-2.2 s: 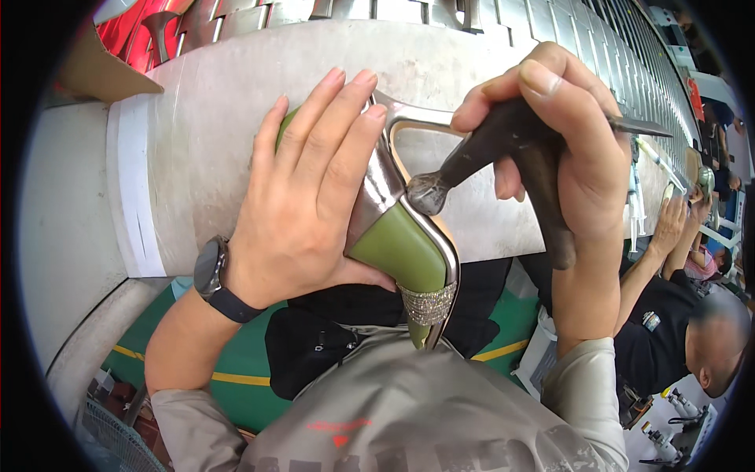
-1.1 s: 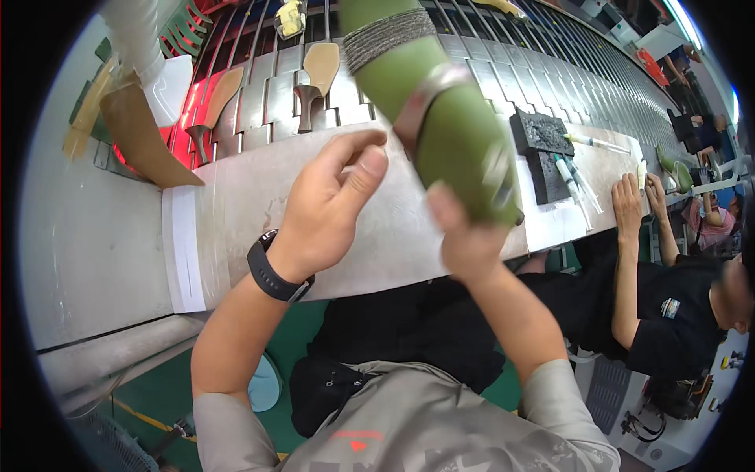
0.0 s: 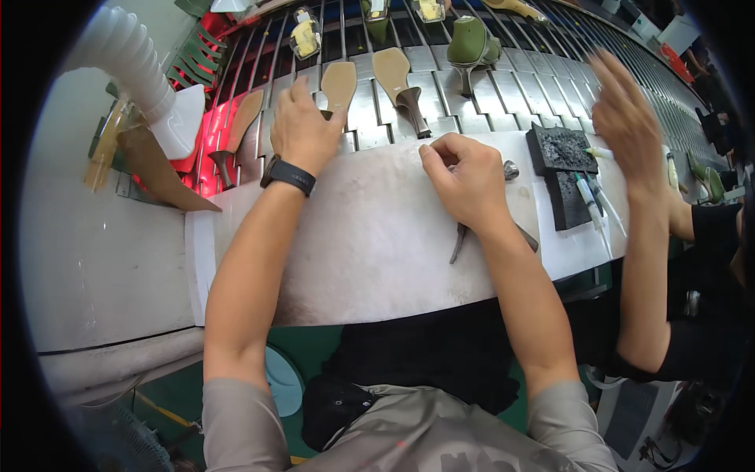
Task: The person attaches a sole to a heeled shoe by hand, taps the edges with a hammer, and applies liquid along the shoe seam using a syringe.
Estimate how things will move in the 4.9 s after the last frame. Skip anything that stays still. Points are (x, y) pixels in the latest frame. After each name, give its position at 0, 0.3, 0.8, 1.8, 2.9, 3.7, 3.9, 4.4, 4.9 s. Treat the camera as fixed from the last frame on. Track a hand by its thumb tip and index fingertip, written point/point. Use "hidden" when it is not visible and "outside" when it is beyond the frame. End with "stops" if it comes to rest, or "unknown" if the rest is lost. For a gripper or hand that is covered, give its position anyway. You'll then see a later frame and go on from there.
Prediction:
tan sole with metallic heel: (336, 94) (302, 100) (354, 147) (385, 138) (370, 205) (415, 317) (426, 332) (459, 332) (414, 237)
green lasted shoe upper with rhinestone straps: (306, 35) (306, 35) (306, 35) (234, 206) (296, 289) (198, 302) (260, 306) (259, 310) (248, 330)
left hand: (343, 105)/(314, 88) (300, 116)/(282, 109) (319, 81)/(303, 69) (248, 248)/(197, 205) (324, 348)/(331, 343) (153, 260)/(169, 203) (225, 254)/(249, 192) (226, 266)/(235, 168) (214, 300)/(217, 208)
right hand: (427, 147)/(433, 153) (409, 149)/(417, 153) (376, 147)/(370, 154) (394, 222)/(379, 198) (357, 197)/(367, 227) (479, 366)/(448, 335) (436, 356)/(428, 336) (436, 351)/(421, 340) (398, 238)/(393, 231)

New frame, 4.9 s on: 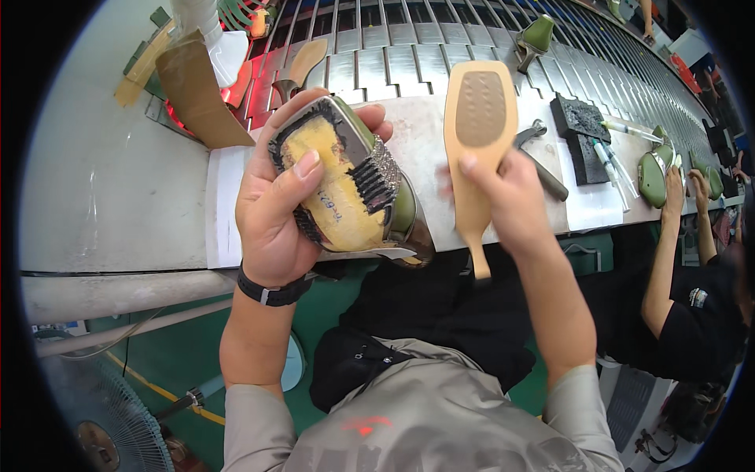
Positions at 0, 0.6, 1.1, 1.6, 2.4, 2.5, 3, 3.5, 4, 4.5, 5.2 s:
green lasted shoe upper with rhinestone straps: (346, 183) (342, 184) (344, 179) (348, 176) (351, 177) (352, 175) (360, 185) (352, 187) (364, 251) (379, 275) (383, 276)
left hand: (312, 152)/(325, 83) (310, 153)/(336, 79) (315, 142)/(340, 74) (320, 140)/(341, 71) (321, 137)/(344, 73) (320, 134)/(347, 71) (336, 159)/(366, 81) (328, 162)/(346, 86) (340, 278)/(353, 183) (338, 319)/(326, 213) (351, 324)/(335, 217)
right hand: (465, 152)/(455, 153) (412, 208)/(412, 180) (423, 199)/(421, 183) (438, 175)/(432, 171) (437, 192)/(423, 180) (433, 189)/(419, 175) (451, 206)/(438, 203) (458, 191)/(458, 182) (443, 259)/(447, 251) (427, 299)/(454, 253) (458, 264)/(471, 249)

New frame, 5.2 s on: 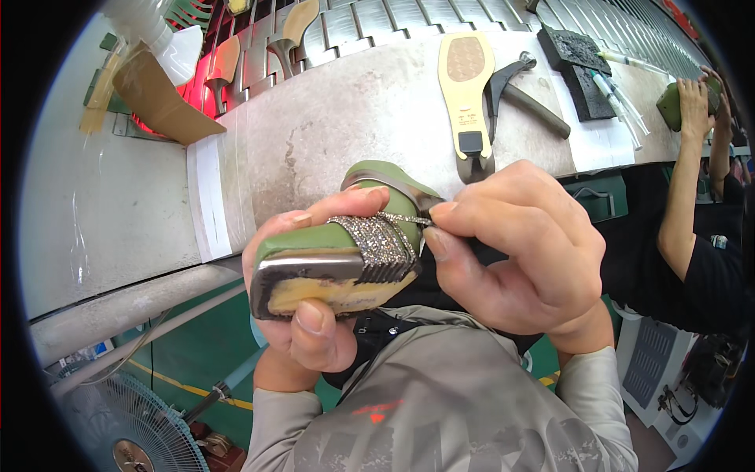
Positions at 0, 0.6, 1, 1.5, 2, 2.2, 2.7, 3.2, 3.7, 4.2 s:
green lasted shoe upper with rhinestone straps: (344, 249) (349, 253) (343, 235) (303, 233) (289, 227) (292, 219) (299, 148) (343, 110) (376, 97) (321, 107)
left hand: (310, 313)/(281, 187) (329, 304)/(309, 178) (314, 267)/(307, 145) (240, 254)/(266, 147) (238, 244)/(267, 146) (237, 240)/(275, 135) (228, 108)/(286, 63) (289, 41)/(339, 32) (292, 90)/(348, 48) (268, 42)/outside
right hand: (443, 222)/(452, 204) (435, 246)/(450, 243) (449, 261)/(427, 203) (375, 246)/(355, 168) (370, 228)/(356, 182) (372, 236)/(367, 172) (363, 115)/(357, 81) (391, 55)/(376, 75) (420, 45)/(431, 80) (511, 52)/(481, 57)

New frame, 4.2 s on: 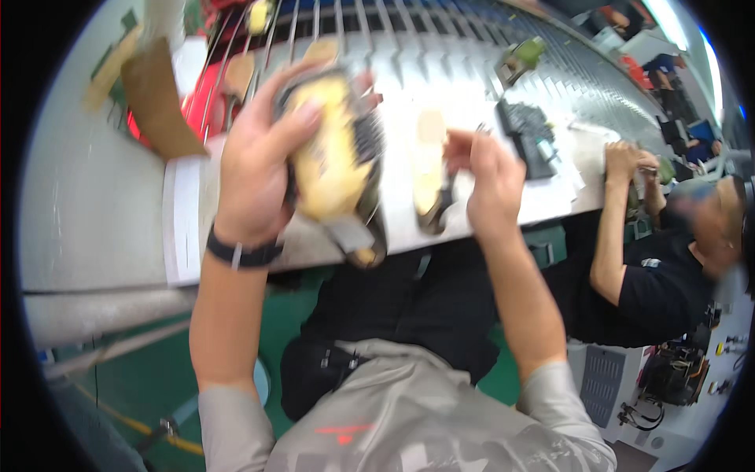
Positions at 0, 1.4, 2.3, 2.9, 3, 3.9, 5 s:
tan sole with metallic heel: (432, 168) (394, 277) (387, 295) (406, 287) (403, 287) (362, 337) (381, 250)
green lasted shoe upper with rhinestone straps: (336, 159) (346, 230) (371, 238) (368, 233) (367, 229) (330, 275) (333, 235)
left hand: (316, 96)/(330, 61) (245, 203)/(407, 143) (389, 249)/(418, 166) (271, 226)/(440, 165) (249, 209)/(437, 167) (191, 293)/(389, 224) (225, 121)/(376, 100)
right hand: (476, 133)/(450, 133) (400, 288)/(385, 311) (399, 311)/(381, 318) (404, 308)/(388, 317) (405, 307)/(388, 315) (348, 360)/(357, 362) (417, 253)/(377, 250)

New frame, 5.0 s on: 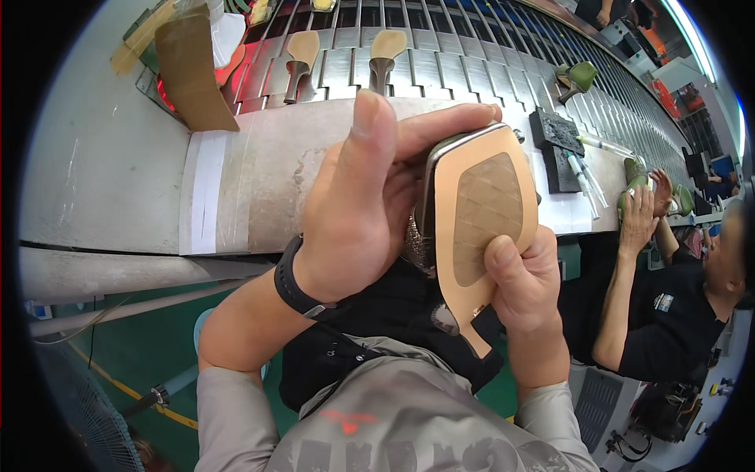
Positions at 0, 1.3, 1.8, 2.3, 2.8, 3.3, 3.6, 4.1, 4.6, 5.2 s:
tan sole with metallic heel: (481, 230) (327, 292) (343, 261) (446, 180) (382, 179) (330, 208) (353, 197) (466, 177) (422, 214) (412, 200)
green lasted shoe upper with rhinestone straps: (432, 212) (355, 233) (372, 208) (393, 186) (358, 140) (365, 175) (390, 177) (438, 212) (392, 214) (390, 196)
left hand: (355, 91)/(482, 106) (299, 175)/(331, 176) (340, 149)/(333, 128) (424, 41)/(449, 39) (363, 47)/(401, 31) (254, 107)/(305, 58) (270, 95)/(336, 48) (315, 149)/(369, 144) (409, 93)/(425, 125) (381, 91)/(427, 139)
right hand: (495, 238)/(456, 231) (345, 303)/(371, 319) (355, 275)/(398, 295) (476, 198)/(436, 206) (402, 204)/(385, 225) (359, 248)/(373, 255) (389, 238)/(417, 214) (537, 219)/(511, 199) (440, 202)/(456, 142) (437, 215)/(434, 181)

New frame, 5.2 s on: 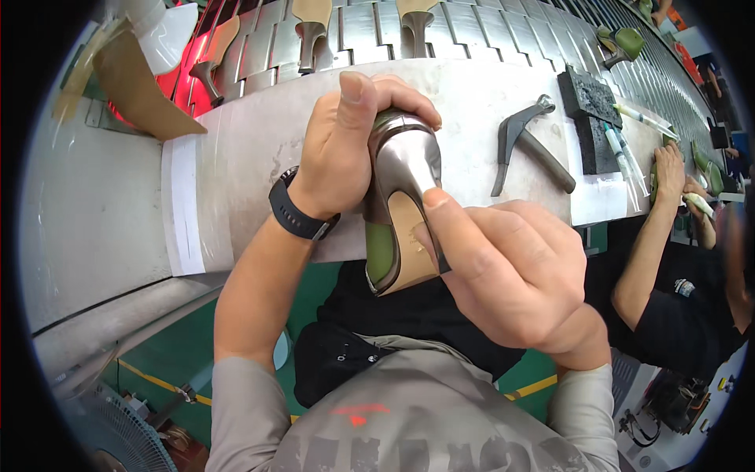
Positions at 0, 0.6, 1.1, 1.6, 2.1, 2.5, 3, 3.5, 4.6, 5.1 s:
tan sole with metallic heel: (413, 218) (412, 211) (442, 190) (451, 189) (443, 193) (373, 197) (452, 192) (458, 192) (452, 188) (358, 200)
green lasted shoe upper with rhinestone straps: (383, 212) (386, 209) (402, 194) (410, 202) (402, 204) (396, 194) (407, 205) (412, 206) (408, 204) (328, 199)
left hand: (349, 67)/(431, 120) (348, 72)/(430, 124) (443, 63)/(442, 81) (436, 54)/(455, 89) (451, 74)/(455, 91) (342, 72)/(389, 82) (440, 61)/(460, 88) (453, 54)/(467, 92) (439, 62)/(448, 92) (334, 239)/(286, 168)
right hand: (448, 230)/(442, 196) (445, 220)/(438, 187) (446, 134)/(454, 100) (463, 113)/(486, 129) (445, 133)/(469, 132) (414, 239)/(422, 198) (430, 136)/(438, 140) (426, 145)/(435, 144) (416, 144)/(422, 127) (375, 200)/(346, 151)

